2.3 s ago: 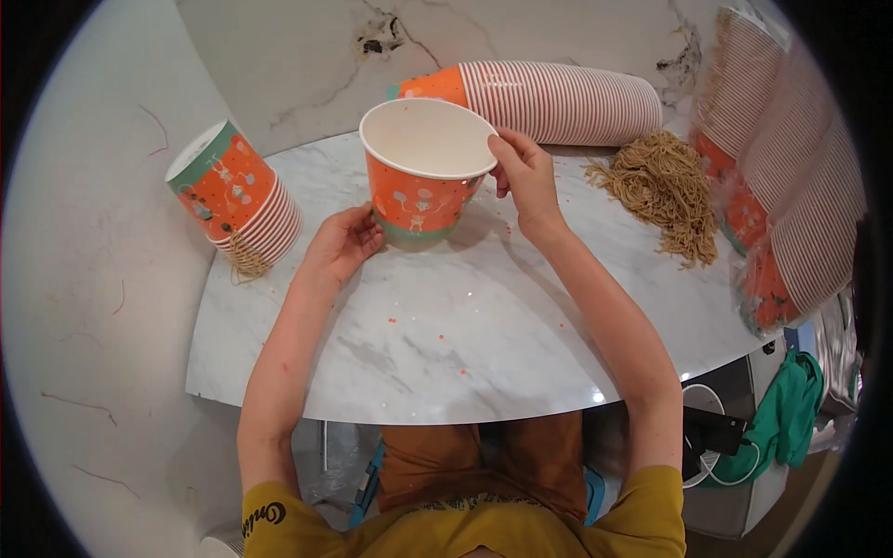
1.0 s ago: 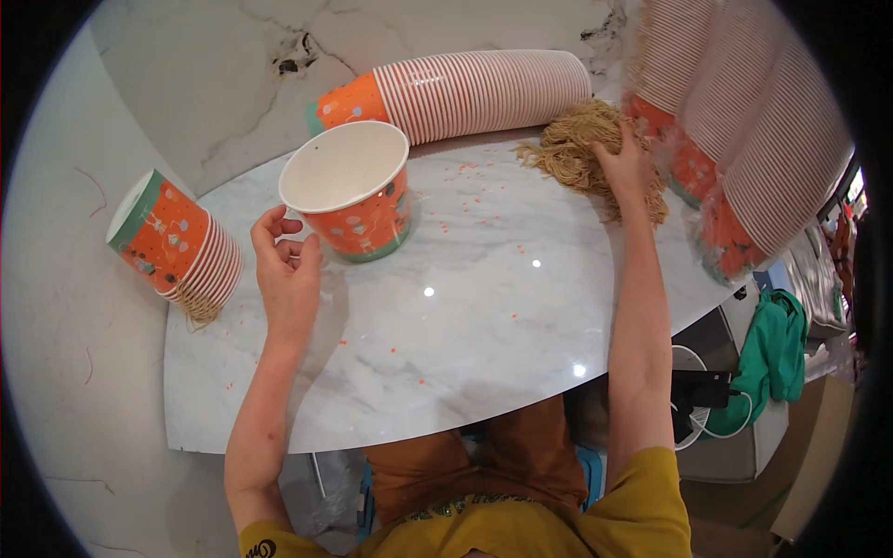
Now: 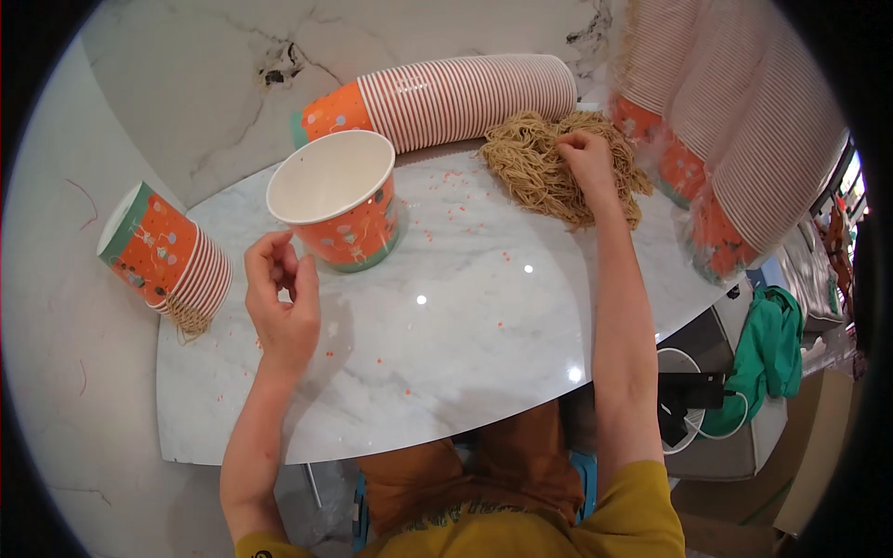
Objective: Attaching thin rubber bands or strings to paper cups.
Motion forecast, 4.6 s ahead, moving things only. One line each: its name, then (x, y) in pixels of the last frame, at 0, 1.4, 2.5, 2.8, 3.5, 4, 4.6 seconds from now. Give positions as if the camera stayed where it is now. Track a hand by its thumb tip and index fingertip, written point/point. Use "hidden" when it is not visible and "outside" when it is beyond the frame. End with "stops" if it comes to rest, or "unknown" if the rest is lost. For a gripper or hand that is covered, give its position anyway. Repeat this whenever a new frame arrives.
single tan string: hidden hidden (476, 197) (473, 220) (509, 351) (455, 383) (452, 359)
left hand: (302, 260)/(286, 234) (328, 269)/(329, 255) (463, 210)/(472, 216) (460, 240)/(465, 248) (458, 521)/(456, 517) (394, 252)/(391, 251) (387, 230)/(398, 232)
right hand: (560, 144)/(558, 142) (503, 141)/(507, 152) (457, 171)/(453, 170) (464, 180)/(461, 184) (500, 162)/(491, 164) (444, 182)/(451, 182) (379, 196)/(376, 220)

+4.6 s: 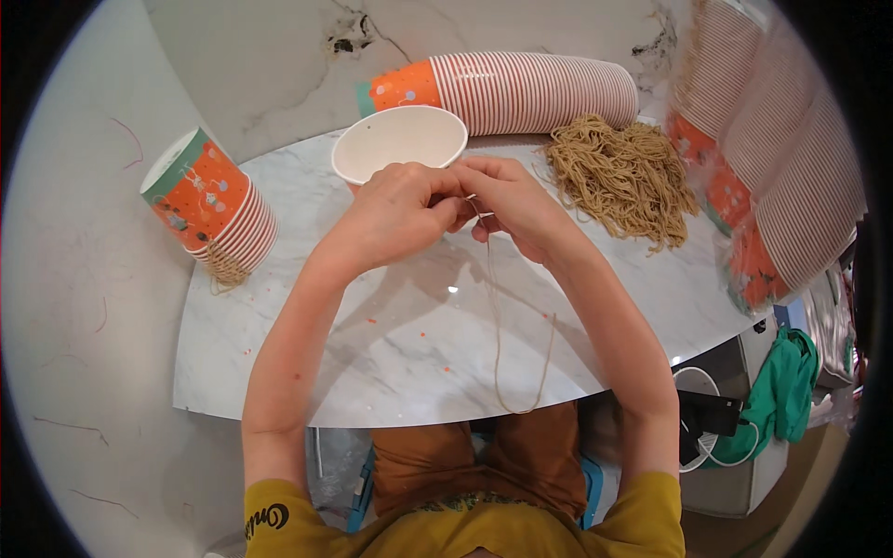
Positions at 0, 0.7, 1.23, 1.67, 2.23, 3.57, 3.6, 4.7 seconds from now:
orange paper cup: (399, 146) (399, 146) (428, 174) (407, 179) (407, 183) (408, 219) (408, 219) (397, 212)
left hand: (454, 205)/(462, 209) (435, 204)/(431, 208) (407, 169)/(406, 161) (421, 194)/(428, 178) (428, 194)/(434, 176) (445, 167)/(447, 180) (446, 168)/(447, 181) (419, 179)/(423, 178)
right hand: (450, 171)/(443, 194) (453, 207)/(452, 188) (463, 194)/(464, 196) (462, 184)/(467, 185) (458, 187)/(461, 189) (459, 187)/(472, 142) (459, 187)/(470, 144) (461, 202)/(467, 198)

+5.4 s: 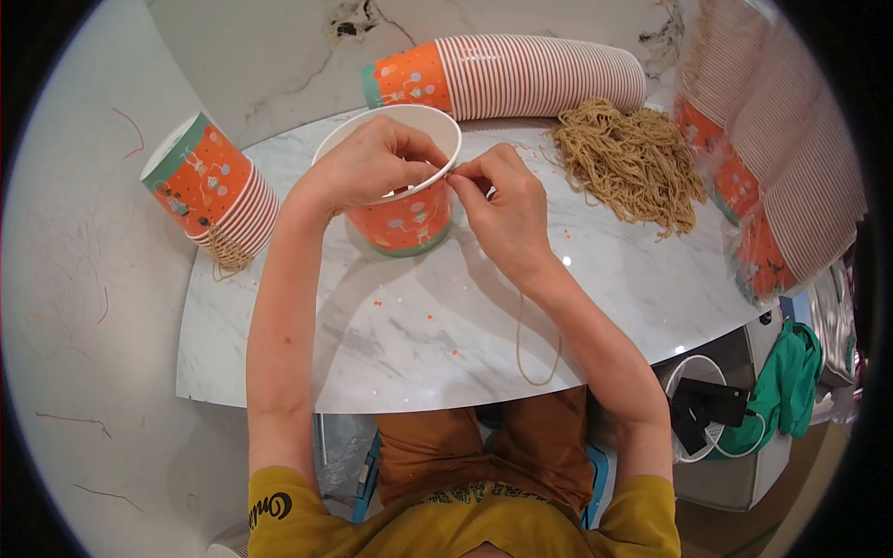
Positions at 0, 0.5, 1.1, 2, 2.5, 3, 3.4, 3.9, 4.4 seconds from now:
orange paper cup: (395, 195) (385, 198) (385, 167) (423, 145) (396, 152) stops
single tan string: (518, 335) (518, 338) (495, 316) (458, 240) (416, 220) (403, 211) (404, 201) (400, 210) (406, 196)
left hand: (429, 172)/(438, 172) (423, 174)/(424, 178) (391, 184)/(390, 185) (387, 205)/(388, 204) (406, 227)/(405, 232) (394, 191)/(397, 187) (406, 207)/(406, 206) (378, 193)/(377, 190) (398, 203)/(397, 201)
right hand: (458, 183)/(464, 181) (449, 181)/(456, 183) (430, 217)/(418, 224) (447, 201)/(435, 209) (420, 215)/(412, 215) (408, 221)/(409, 229) (413, 220)/(414, 224) (414, 224)/(408, 220) (418, 208)/(414, 206)

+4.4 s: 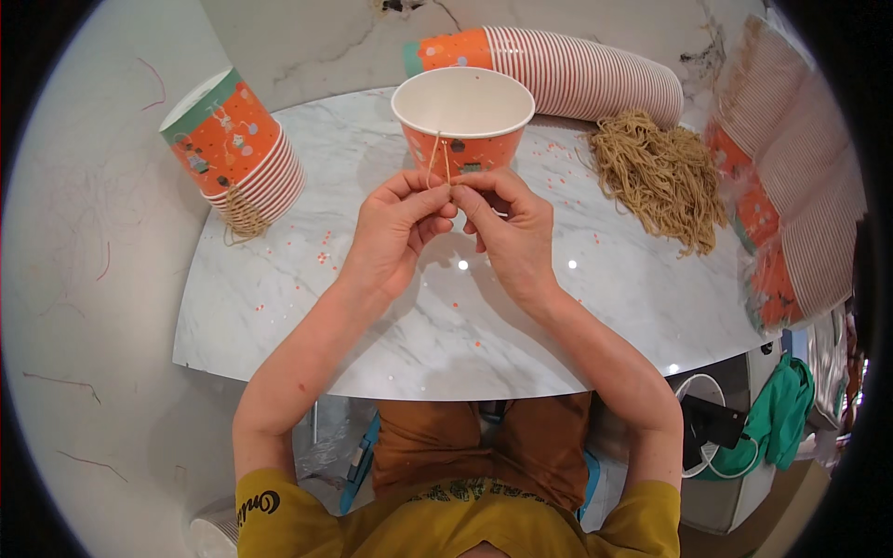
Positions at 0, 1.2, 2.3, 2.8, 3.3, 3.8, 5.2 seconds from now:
single tan string: (448, 179) (428, 160) (450, 182) (449, 183) (443, 177) (446, 182) (446, 195)
right hand: (460, 192)/(456, 190) (432, 166)/(429, 165) (448, 169)/(455, 191) (447, 174)/(454, 195) (469, 184)/(461, 179) (463, 190)/(462, 173) (454, 210)/(446, 203)

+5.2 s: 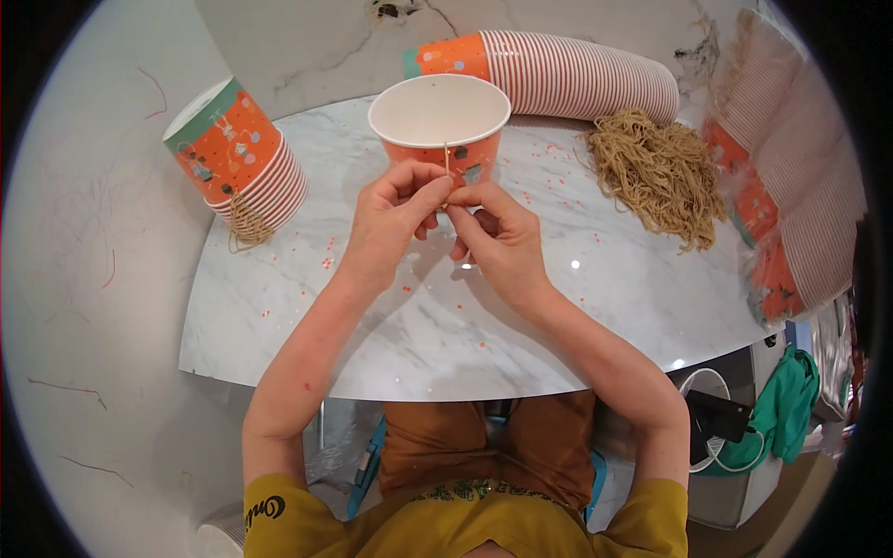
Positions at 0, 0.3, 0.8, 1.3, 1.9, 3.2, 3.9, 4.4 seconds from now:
right hand: (455, 213)/(447, 206) (457, 215)/(449, 208) (475, 195)/(457, 206) (452, 209)/(453, 225) (447, 217)/(450, 232) (464, 190)/(452, 208) (459, 205)/(458, 222) (472, 194)/(458, 215)

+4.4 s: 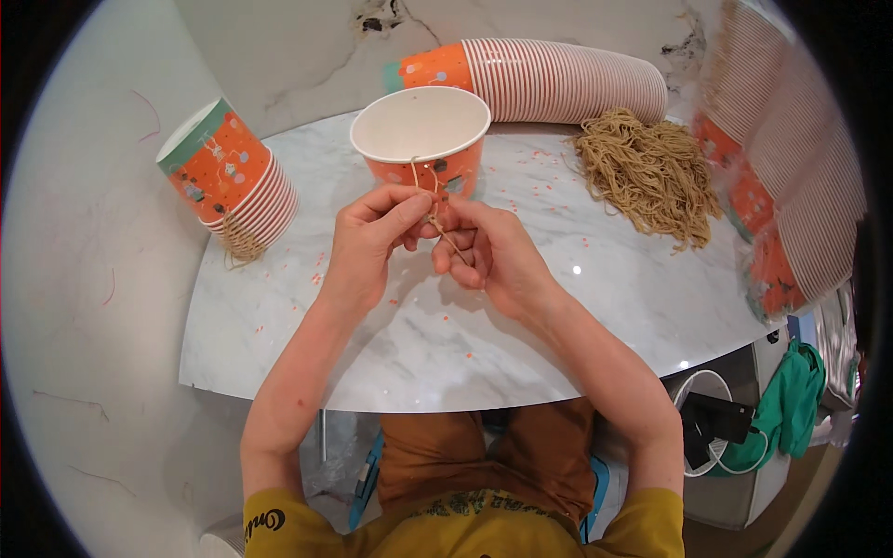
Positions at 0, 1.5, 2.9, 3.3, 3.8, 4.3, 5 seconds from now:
left hand: (420, 197)/(429, 196) (414, 197)/(423, 199) (432, 222)/(434, 226) (425, 211)/(429, 229) (421, 221)/(426, 227) (417, 233)/(427, 224) (417, 231)/(417, 230)
right hand: (450, 205)/(438, 227) (429, 238)/(440, 236) (444, 232)/(451, 235) (435, 243)/(444, 241) (436, 238)/(443, 242) (438, 233)/(443, 240) (430, 240)/(435, 249)

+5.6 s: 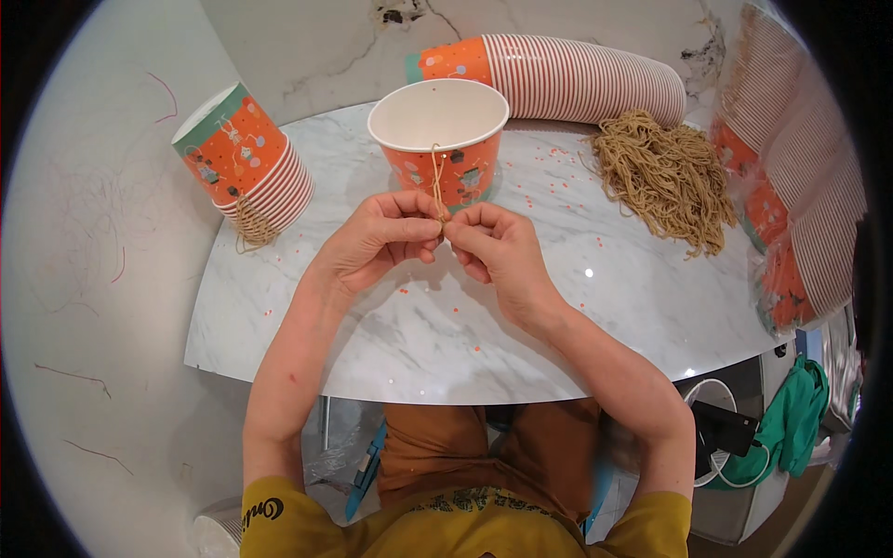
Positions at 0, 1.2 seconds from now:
left hand: (436, 225)/(439, 219) (435, 204)/(424, 206)
right hand: (450, 226)/(455, 236) (450, 294)/(449, 288)

